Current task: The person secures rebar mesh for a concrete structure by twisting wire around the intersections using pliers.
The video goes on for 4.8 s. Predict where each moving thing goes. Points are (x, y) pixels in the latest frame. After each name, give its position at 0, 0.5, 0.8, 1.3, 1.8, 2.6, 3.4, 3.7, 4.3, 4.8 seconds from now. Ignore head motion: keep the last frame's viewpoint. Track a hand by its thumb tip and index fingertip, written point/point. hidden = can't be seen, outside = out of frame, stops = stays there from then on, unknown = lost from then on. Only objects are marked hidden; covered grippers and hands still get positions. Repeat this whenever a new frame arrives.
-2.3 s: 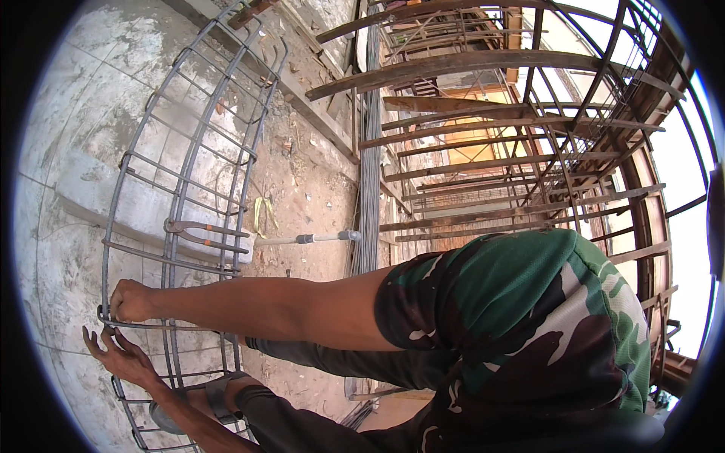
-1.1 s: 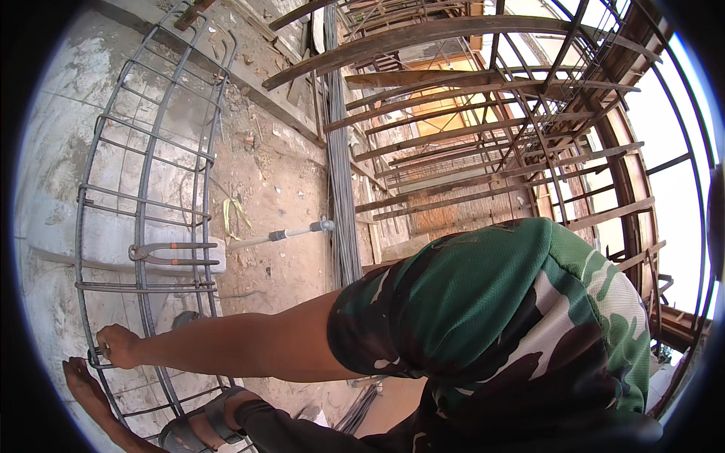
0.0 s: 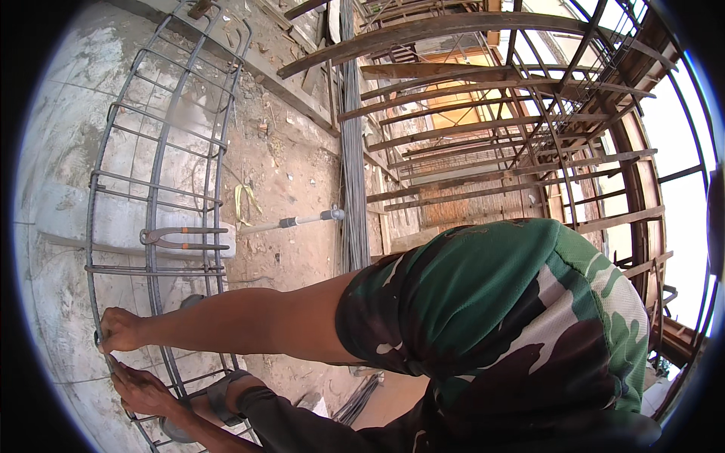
thin tie wire: (105, 350) (113, 355) (116, 348) (117, 359) (101, 349) (100, 351) (99, 348) (100, 343) (99, 344) (99, 336)
left hand: (119, 365)/(107, 355) (124, 362)/(120, 362) (124, 345)/(123, 345) (128, 360)/(126, 364) (98, 357)/(101, 352) (94, 360)/(92, 357) (93, 348)/(94, 352) (89, 342)/(94, 345) (90, 348)/(93, 347) (98, 346)/(98, 344)
right hand: (108, 348)/(113, 347) (111, 348)/(120, 341) (127, 348)/(125, 335) (127, 344)/(122, 337) (122, 350)/(120, 346) (122, 350)/(119, 342) (121, 347)/(117, 339) (122, 346)/(119, 339) (120, 346)/(119, 343) (121, 337)/(119, 332)

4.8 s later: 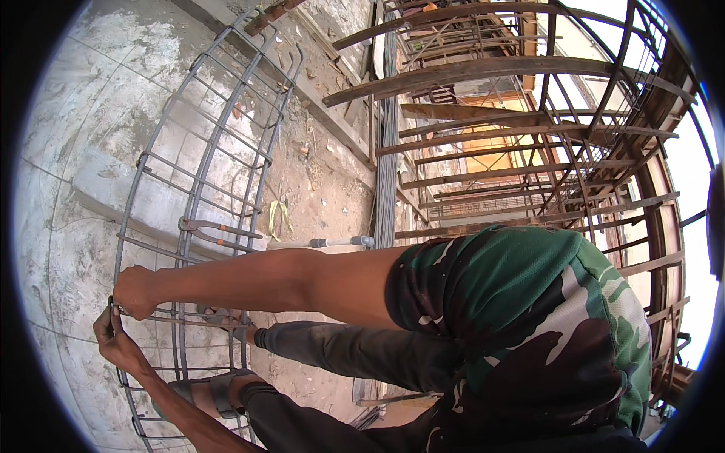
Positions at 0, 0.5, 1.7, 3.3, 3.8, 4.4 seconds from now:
metal pliers with orange-marked handles: hidden hidden hidden (209, 228) (123, 236) (76, 278)
right hand: (136, 310)/(135, 306) (120, 304)/(124, 299) (112, 309)/(118, 297) (233, 249)/(219, 229) (142, 216)/(139, 207) (68, 239)/(61, 261)

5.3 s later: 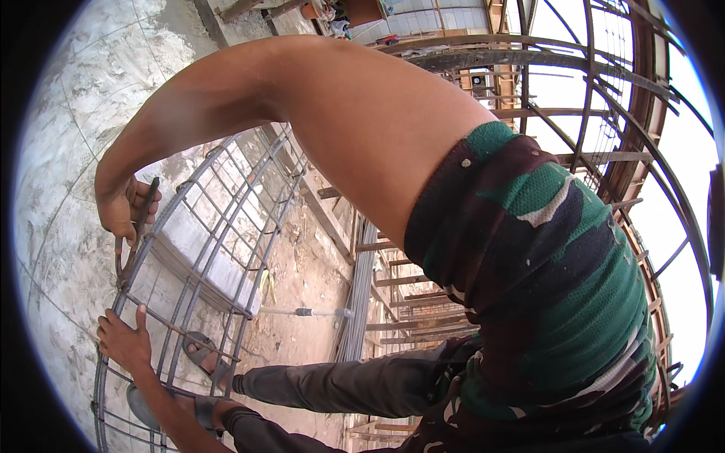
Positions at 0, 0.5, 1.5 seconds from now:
metal pliers with orange-marked handles: (131, 238) (167, 279) (167, 216)
left hand: (136, 306)/(106, 310) (137, 306)/(103, 299) (158, 243)/(146, 219)
right hand: (128, 228)/(127, 223) (199, 286)/(205, 284) (168, 243)/(172, 234)

